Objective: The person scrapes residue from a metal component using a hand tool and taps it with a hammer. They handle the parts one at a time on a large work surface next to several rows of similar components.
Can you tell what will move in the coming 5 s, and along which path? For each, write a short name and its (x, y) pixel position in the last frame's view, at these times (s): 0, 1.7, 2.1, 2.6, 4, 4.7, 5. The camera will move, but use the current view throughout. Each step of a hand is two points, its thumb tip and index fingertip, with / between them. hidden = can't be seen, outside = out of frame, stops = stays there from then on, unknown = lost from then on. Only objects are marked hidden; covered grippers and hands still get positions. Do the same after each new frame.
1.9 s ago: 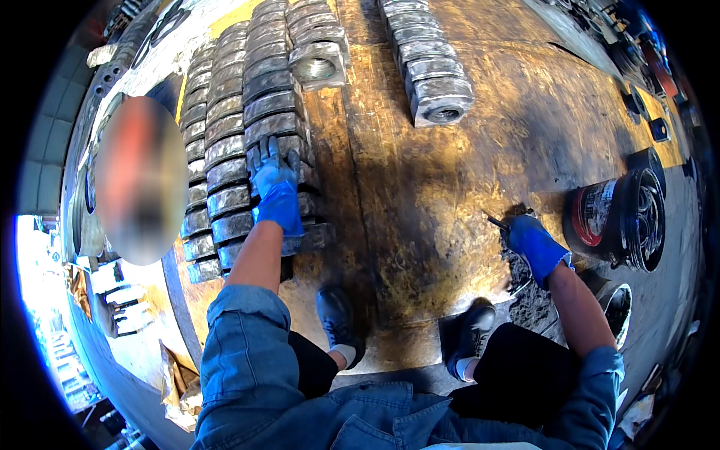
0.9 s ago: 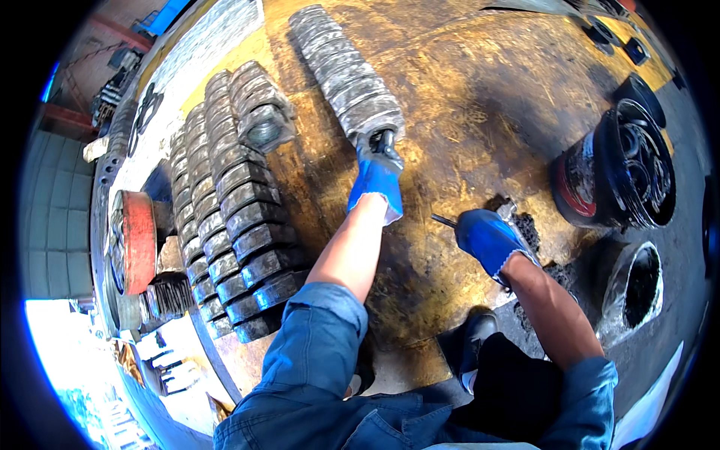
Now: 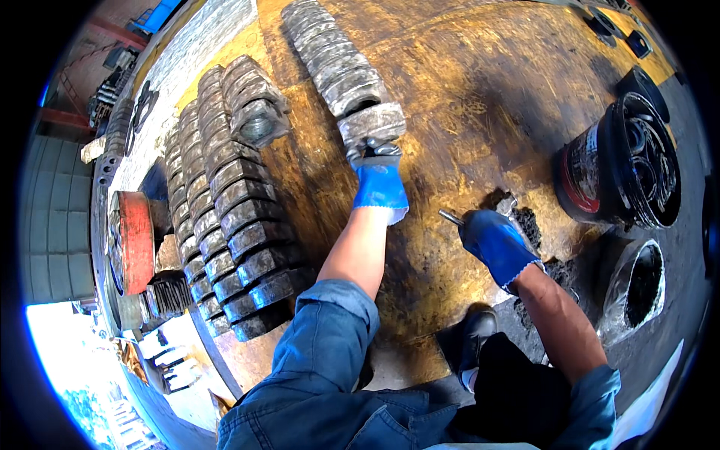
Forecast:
metal bearing housing block: (372, 129) (388, 263) (400, 257) stops
flat scraper with T-handle: (452, 218) (526, 206) (452, 297) (405, 296) hidden (367, 296) (374, 307)
left hand: (379, 142)/(384, 137) (343, 263)/(362, 256) (239, 266)/(269, 240) (213, 292)/(230, 269) (368, 280)/(383, 277) (336, 286)/(358, 287) (348, 292)/(371, 291)
right hand: (473, 238)/(474, 236) (536, 222)/(534, 219) (486, 299)/(473, 291) (419, 315)/(421, 295) (370, 292)/(374, 284) (531, 259)/(536, 254) (532, 258)/(542, 244)

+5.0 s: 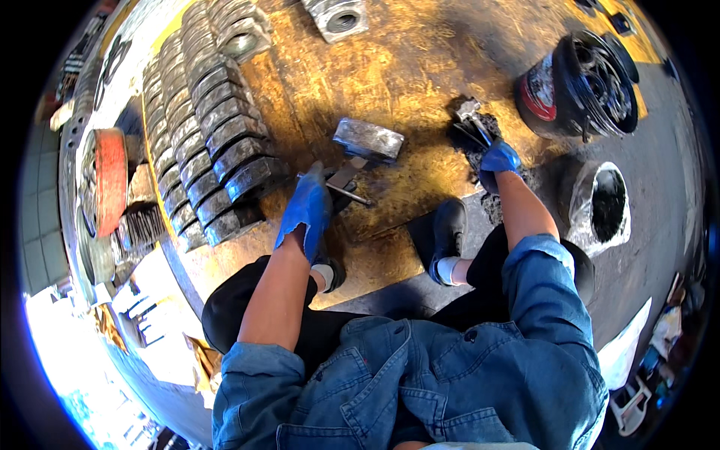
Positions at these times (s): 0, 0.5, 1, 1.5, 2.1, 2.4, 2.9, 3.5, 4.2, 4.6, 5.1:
flat scraper with T-handle: (341, 180) (350, 175) (349, 179) (348, 175) (346, 184) (383, 187) (373, 186) (379, 186) (376, 191) (339, 188) (337, 183)
steel hammer: (472, 117) (464, 114) (443, 74) (377, 202) (377, 210) (374, 215) (363, 205) (370, 206) (367, 218) (364, 207) (360, 201)
left hand: (317, 163)/(337, 166) (333, 154)/(352, 159) (326, 152)/(350, 158) (334, 144)/(348, 155) (329, 157)/(349, 163) (346, 153)/(368, 154) (344, 155)/(362, 155) (339, 154)/(357, 163) (330, 158)/(351, 158) (324, 160)/(343, 164) (315, 159)/(345, 160)
right hand: (487, 156)/(497, 146) (482, 136)/(488, 135) (454, 133)/(453, 131) (390, 235)/(395, 228) (383, 243)/(391, 233) (387, 240)/(391, 235) (380, 238)/(389, 231) (387, 236)/(396, 227) (385, 239)/(391, 229) stops

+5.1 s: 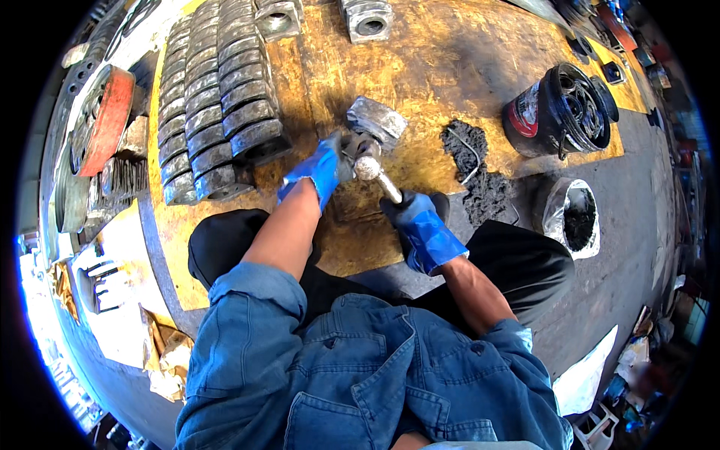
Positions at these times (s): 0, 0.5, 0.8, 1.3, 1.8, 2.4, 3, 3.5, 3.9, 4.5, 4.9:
flat scraper with T-handle: (351, 152) (382, 163) (358, 146) (386, 159) (386, 161) (389, 160) (359, 142) (364, 143) (366, 143) (371, 144) (366, 157)
steel hammer: (371, 168) (367, 180) (374, 164) (372, 173) (366, 179) (375, 173) (381, 168) (379, 175) (382, 160) (387, 179) (466, 117)
left hand: (338, 126)/(363, 132) (355, 127)/(372, 136) (344, 120)/(371, 129) (353, 119)/(371, 129) (357, 122)/(378, 128) (356, 120)/(369, 129) (357, 116)/(371, 115) (357, 112)/(373, 116) (358, 116)/(375, 121) (363, 131)/(379, 138) (358, 145)/(372, 154)
right hand: (384, 204)/(392, 202) (382, 211)/(389, 206) (387, 202)/(394, 204) (385, 206)/(391, 201) (383, 209)/(391, 204) (387, 205)/(391, 202) (384, 203)/(387, 198) (406, 195)/(408, 182) (406, 179)/(418, 172) (415, 192)/(425, 182) (474, 151)/(484, 157)

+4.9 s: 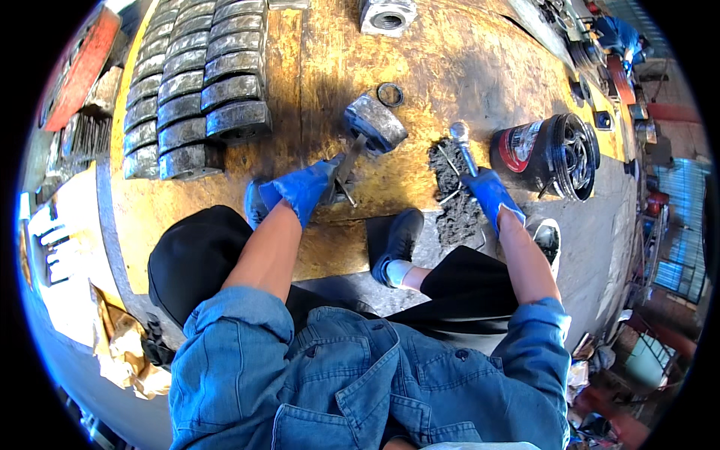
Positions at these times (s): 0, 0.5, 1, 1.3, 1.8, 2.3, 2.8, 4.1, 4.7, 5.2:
metal bearing housing block: (376, 124) (376, 124) (376, 124) (376, 124) (378, 130) (352, 143) (337, 156) (346, 151) stops
flat scraper with T-handle: (350, 161) (357, 160) (386, 166) (457, 152) (485, 145) (470, 148) (413, 168) (367, 188) (354, 166) (376, 165)
steel hammer: (461, 138) (489, 185) stops
left hand: (344, 146)/(356, 157) (351, 168)/(363, 178) (395, 194)/(394, 196) (413, 180)/(411, 177) (389, 113)/(379, 106) (341, 123)/(329, 127) (323, 142)/(322, 140) (333, 170)/(326, 165) (324, 169)/(316, 165) (330, 181)/(324, 170)
right hand: (462, 177)/(470, 183) (409, 206)/(409, 182) (388, 213)/(392, 199) (459, 185)/(456, 179) (486, 177)/(487, 156) (474, 188)/(476, 168) (431, 207)/(426, 191) (380, 225)/(379, 198) (364, 167)/(369, 151) (387, 192)/(386, 177)

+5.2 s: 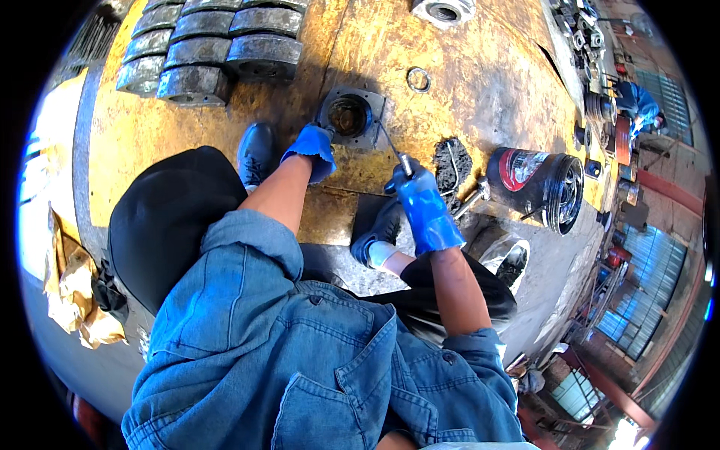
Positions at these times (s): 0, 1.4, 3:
metal bearing housing block: (352, 117) (353, 117) (340, 131)
flat scraper with T-handle: (393, 144) (368, 173) (417, 79)
small dark seal ring: (419, 79) (419, 79) (395, 59)
left hand: (331, 145)/(327, 133) (331, 125)/(327, 126) (389, 68)/(389, 67)
right hand: (397, 174)/(399, 158) (370, 207)/(378, 186) (431, 90)/(422, 89)

